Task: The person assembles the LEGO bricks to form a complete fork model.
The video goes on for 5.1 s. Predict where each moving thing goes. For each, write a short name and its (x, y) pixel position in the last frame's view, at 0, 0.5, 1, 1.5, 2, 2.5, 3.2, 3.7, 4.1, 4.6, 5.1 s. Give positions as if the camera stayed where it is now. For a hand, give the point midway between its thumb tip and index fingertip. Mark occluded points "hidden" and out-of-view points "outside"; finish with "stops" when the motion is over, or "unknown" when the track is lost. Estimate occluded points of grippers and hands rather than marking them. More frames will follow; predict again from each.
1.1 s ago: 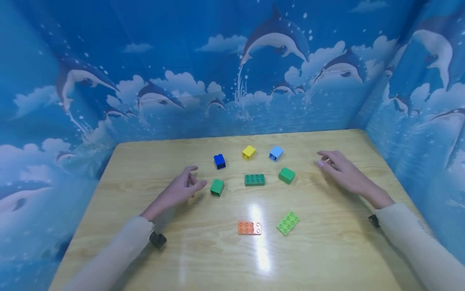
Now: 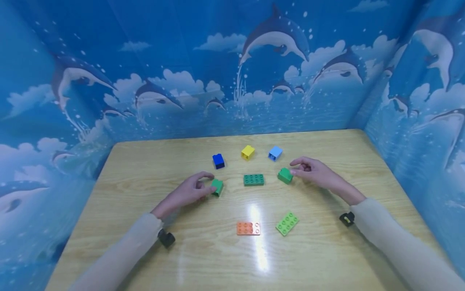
green square brick: (217, 188) (217, 188) (216, 188) (214, 189) (212, 190) (209, 188) (203, 187) (196, 188) (195, 188) stops
green square brick: (286, 175) (285, 176) (285, 177) (284, 178) (285, 179) (288, 180) (291, 178) (293, 174) (291, 173) (277, 172) (261, 174)
left hand: (215, 182) (217, 183) (217, 185) (216, 187) (213, 189) (210, 188) (202, 187) (195, 188) (195, 188) (193, 187) (189, 187)
right hand: (291, 168) (284, 172) (281, 174) (280, 175) (281, 176) (285, 174) (289, 175) (290, 171) (290, 170) (276, 170) (261, 173)

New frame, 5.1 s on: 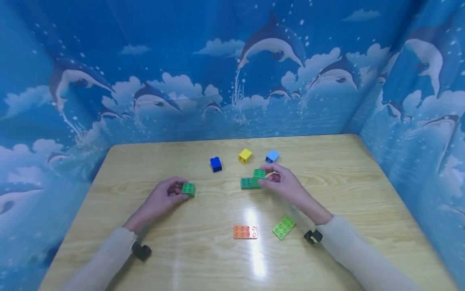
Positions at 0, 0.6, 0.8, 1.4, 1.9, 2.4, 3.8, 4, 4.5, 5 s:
green square brick: (259, 177) (234, 179) (226, 181) (205, 182) (195, 183) (186, 183) stops
left hand: (186, 190) (187, 189) (187, 189) (186, 190) (186, 189) (186, 190) (186, 190) (186, 191) (184, 189) (180, 200)
right hand: (258, 175) (233, 178) (225, 179) (204, 182) (193, 182) (185, 182) (184, 185) (184, 185) (191, 181) (203, 180)

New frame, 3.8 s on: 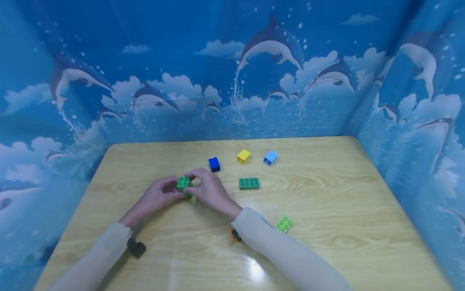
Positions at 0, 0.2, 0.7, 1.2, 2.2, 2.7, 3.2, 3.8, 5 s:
orange flat plate: (234, 235) (234, 235) (234, 235) (234, 235) (234, 235) (234, 235) (234, 235) (246, 233) (236, 217)
lime green flat plate: (283, 226) (283, 226) (283, 226) (283, 226) (283, 226) (283, 226) (283, 226) (285, 228) (273, 213)
left hand: (184, 190) (184, 191) (183, 189) (179, 200) (207, 214) (221, 222) (232, 233) (237, 236) (228, 220)
right hand: (183, 185) (183, 185) (190, 181) (201, 180) (251, 189) (275, 200) (286, 219) (285, 228) (275, 214)

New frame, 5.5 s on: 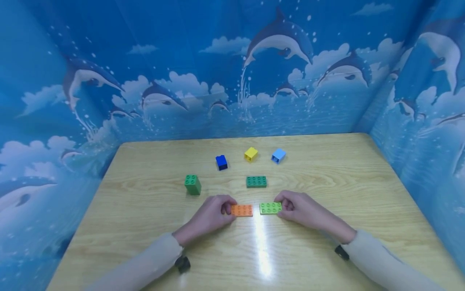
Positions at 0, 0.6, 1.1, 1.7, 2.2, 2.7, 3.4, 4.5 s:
right hand: (275, 209) (269, 209) (268, 208) (269, 207) (275, 192) (284, 164) (282, 152) (279, 156)

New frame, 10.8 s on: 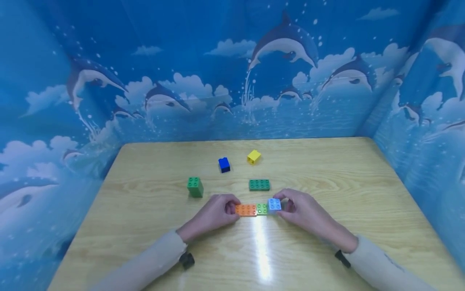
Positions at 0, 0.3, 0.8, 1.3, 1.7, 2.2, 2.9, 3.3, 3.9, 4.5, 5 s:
right hand: (276, 208) (275, 208) (275, 208) (275, 209) (274, 200) (274, 175) (263, 157) (258, 153) (255, 156) (254, 157) (255, 161)

